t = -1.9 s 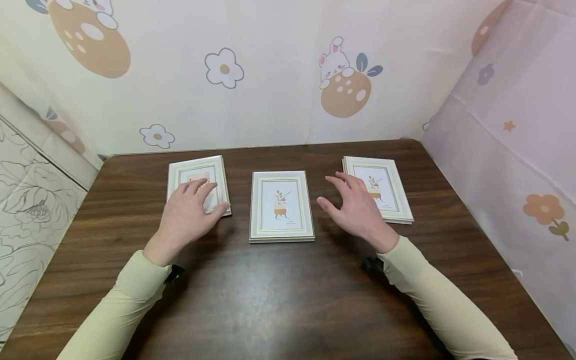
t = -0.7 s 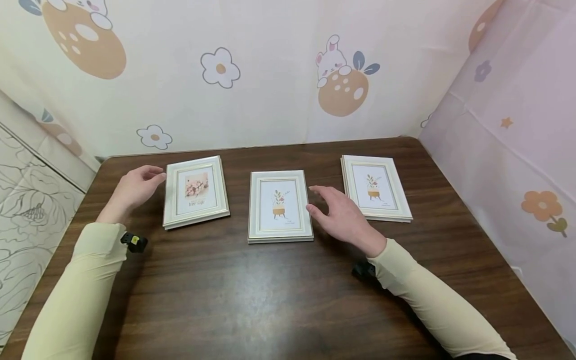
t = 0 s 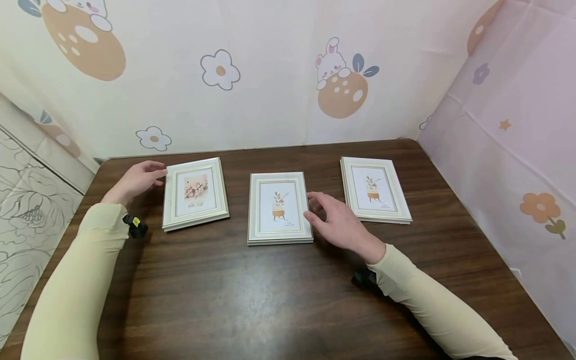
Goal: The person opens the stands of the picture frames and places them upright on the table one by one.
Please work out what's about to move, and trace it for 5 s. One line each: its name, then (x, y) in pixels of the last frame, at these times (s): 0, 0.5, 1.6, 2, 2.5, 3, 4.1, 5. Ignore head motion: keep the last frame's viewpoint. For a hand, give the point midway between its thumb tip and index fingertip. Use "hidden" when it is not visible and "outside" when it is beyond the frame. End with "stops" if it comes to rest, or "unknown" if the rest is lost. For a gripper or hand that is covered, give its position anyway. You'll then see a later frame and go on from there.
right hand: (314, 205) (309, 213) (322, 201) (328, 193) (329, 198) (321, 213) (315, 224) (307, 213)

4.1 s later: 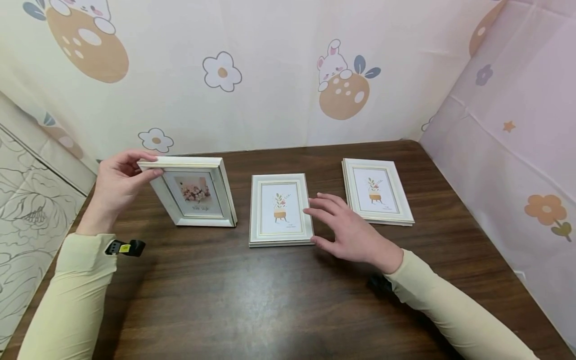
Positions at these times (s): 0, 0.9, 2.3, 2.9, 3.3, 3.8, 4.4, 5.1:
white picture frame with pink bouquet print: (192, 192) (196, 201) (203, 220) (199, 229) (199, 226) (196, 229) stops
left hand: (165, 165) (171, 178) (170, 186) (171, 183) (170, 176) stops
right hand: (316, 226) (309, 214) (278, 223) (265, 226) (253, 223) (230, 227) (230, 225) (236, 222)

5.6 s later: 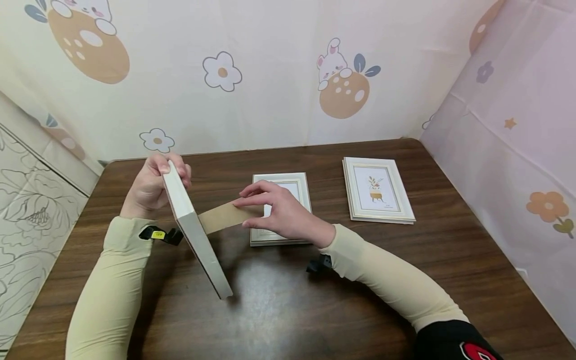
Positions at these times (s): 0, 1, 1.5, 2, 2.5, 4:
white picture frame with pink bouquet print: (194, 229) (199, 230) (199, 227) (195, 221) (187, 208) (181, 183)
left hand: (176, 178) (182, 180) (177, 179) (167, 180) (157, 171) (152, 155)
right hand: (246, 217) (250, 214) (260, 211) (280, 207) (303, 204) (293, 221)

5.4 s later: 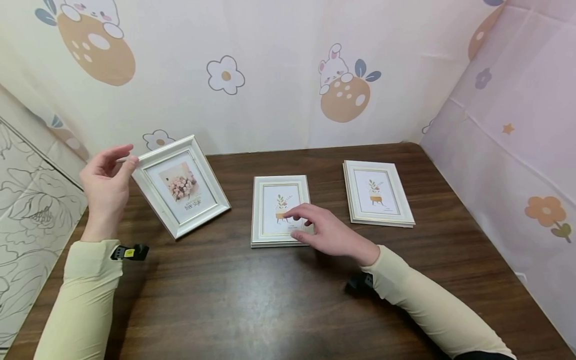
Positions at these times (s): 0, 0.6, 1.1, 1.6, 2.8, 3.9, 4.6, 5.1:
left hand: (139, 151) (165, 155) (210, 168) (252, 181) (268, 177) (270, 183) (272, 171) (269, 166)
right hand: (296, 227) (316, 205) (325, 201) (325, 204) (323, 211) (332, 205) (339, 194) (342, 194)

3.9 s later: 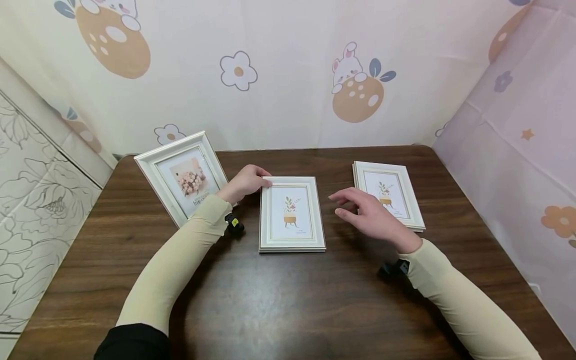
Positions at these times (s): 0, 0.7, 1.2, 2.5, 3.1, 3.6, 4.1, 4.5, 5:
white picture frame with potted plant print: (291, 212) (293, 210) (290, 208) (285, 219) (270, 231) (262, 231) (261, 229) stops
left hand: (279, 182) (282, 170) (279, 165) (269, 182) (248, 178) (241, 171) (239, 164) stops
right hand: (342, 206) (349, 195) (353, 195) (349, 204) (341, 213) (324, 225) (303, 238) (290, 233) (286, 234)

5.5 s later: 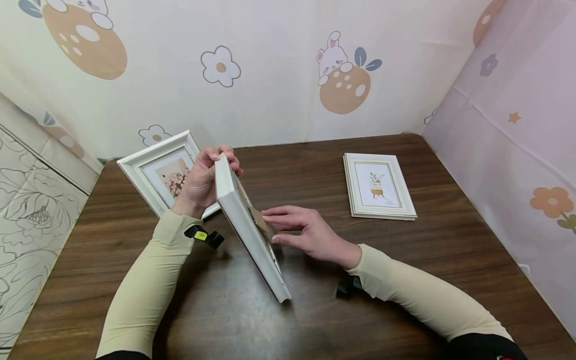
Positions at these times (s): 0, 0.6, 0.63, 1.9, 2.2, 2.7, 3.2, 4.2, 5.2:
white picture frame with potted plant print: (251, 227) (249, 228) (249, 227) (248, 232) (250, 232) (251, 231) (250, 230) (260, 205) (263, 174)
left hand: (226, 163) (226, 163) (226, 163) (229, 171) (230, 173) (231, 172) (229, 169) (225, 161) (243, 144)
right hand: (276, 231) (279, 231) (279, 231) (287, 230) (289, 230) (290, 227) (292, 223) (316, 204) (315, 206)

